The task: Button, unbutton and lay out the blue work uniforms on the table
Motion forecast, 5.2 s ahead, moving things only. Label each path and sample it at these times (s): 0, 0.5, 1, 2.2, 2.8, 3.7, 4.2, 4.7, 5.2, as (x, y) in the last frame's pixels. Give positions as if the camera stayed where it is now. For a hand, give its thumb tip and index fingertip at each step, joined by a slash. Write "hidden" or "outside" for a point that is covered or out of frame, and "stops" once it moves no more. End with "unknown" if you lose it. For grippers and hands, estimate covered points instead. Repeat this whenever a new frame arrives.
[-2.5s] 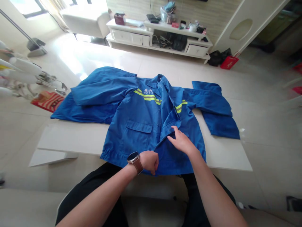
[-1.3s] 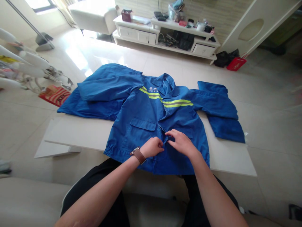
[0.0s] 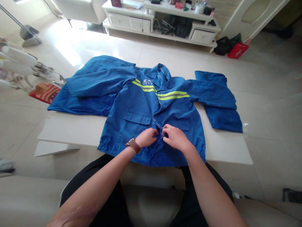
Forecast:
left hand: (155, 138)/(158, 136) (157, 135)/(158, 136) (157, 133)/(160, 133) (161, 126)/(159, 129) (162, 127)/(159, 128) (160, 126)/(155, 124) (159, 127)/(155, 123) (160, 131)/(158, 127) (158, 158)/(155, 157)
right hand: (166, 137)/(163, 138) (165, 134)/(163, 134) (164, 130)/(163, 128) (161, 129)/(161, 130) (162, 129)/(162, 130) (162, 128)/(162, 128) (161, 127)/(160, 125) (165, 130)/(161, 127) (158, 133)/(157, 131)

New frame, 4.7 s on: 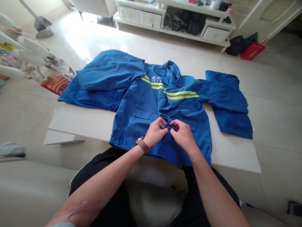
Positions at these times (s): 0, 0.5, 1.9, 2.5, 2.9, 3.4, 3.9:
blue work jacket with yellow reflective stripes: (165, 112) (164, 117) (165, 117) (169, 117) (168, 117) (169, 116) (171, 115)
left hand: (167, 131)/(165, 126) (163, 157)/(161, 156) (128, 111)/(121, 110) (159, 118)/(157, 117) (163, 128)/(165, 126) (167, 123)/(169, 125) (172, 124)/(174, 123)
right hand: (173, 129)/(169, 126) (165, 132)/(164, 130) (176, 134)/(168, 128) (180, 130)/(176, 127) (180, 130)/(176, 129) (173, 126)/(172, 126) (177, 122)/(177, 122)

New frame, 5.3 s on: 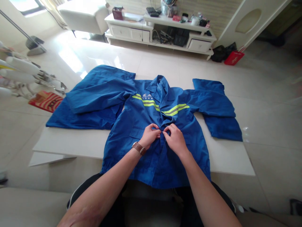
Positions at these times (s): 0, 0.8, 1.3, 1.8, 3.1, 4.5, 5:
left hand: (164, 131)/(159, 129) (163, 134)/(160, 136) (163, 134)/(159, 137) (162, 134)/(160, 137) (162, 130)/(159, 134) (163, 133)/(160, 134) (163, 134)/(162, 135)

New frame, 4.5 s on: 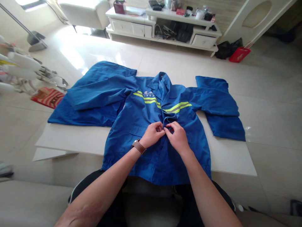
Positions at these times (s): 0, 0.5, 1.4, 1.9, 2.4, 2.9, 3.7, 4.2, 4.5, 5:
blue work jacket with yellow reflective stripes: (160, 122) (161, 122) (160, 125) (160, 132) (161, 137) (163, 138) (165, 135) (165, 133) stops
left hand: (164, 131)/(162, 132) (164, 132)/(163, 133) (157, 132)/(159, 127) (159, 140)/(158, 136) (159, 143)/(156, 144) (161, 148)/(160, 148) (163, 143)/(164, 140) (168, 133)/(167, 134) (169, 135)/(168, 134) (170, 134)/(163, 135)
right hand: (165, 128)/(165, 128) (167, 127)/(166, 129) (167, 141)/(163, 140) (167, 157)/(163, 159) (166, 166)/(162, 168) (166, 141)/(167, 137) (180, 133)/(177, 132) (173, 137)/(172, 138) (171, 133)/(166, 132) (173, 133)/(168, 133)

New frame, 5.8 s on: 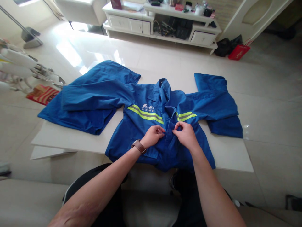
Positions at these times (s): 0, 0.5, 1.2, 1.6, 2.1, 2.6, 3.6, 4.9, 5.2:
right hand: (173, 131)/(174, 131) (165, 134)/(164, 130) (166, 131)/(167, 131) (166, 133)/(166, 134) (167, 134)/(167, 134) (166, 131)/(166, 133) (166, 130)/(167, 132) stops

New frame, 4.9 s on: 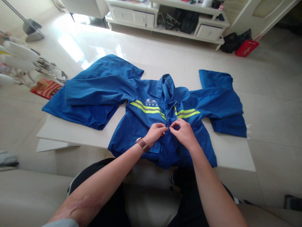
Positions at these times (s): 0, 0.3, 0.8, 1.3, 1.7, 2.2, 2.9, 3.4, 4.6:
blue work jacket with yellow reflective stripes: (167, 127) (166, 127) (167, 126) (165, 124) (165, 124) (167, 123) stops
left hand: (170, 128)/(166, 130) (171, 129)/(166, 130) (169, 127)/(166, 129) (169, 134)/(167, 136) (161, 122)/(163, 123) (164, 118)/(165, 117) (172, 113)/(174, 112) (171, 114)/(173, 113) (170, 113)/(172, 113)
right hand: (171, 127)/(170, 129) (171, 128)/(170, 127) (170, 127)/(168, 125) (175, 120)/(171, 117) (181, 119)/(178, 117) (180, 118)/(177, 118) (179, 114)/(176, 114) (177, 114)/(174, 114) (174, 114)/(172, 114)

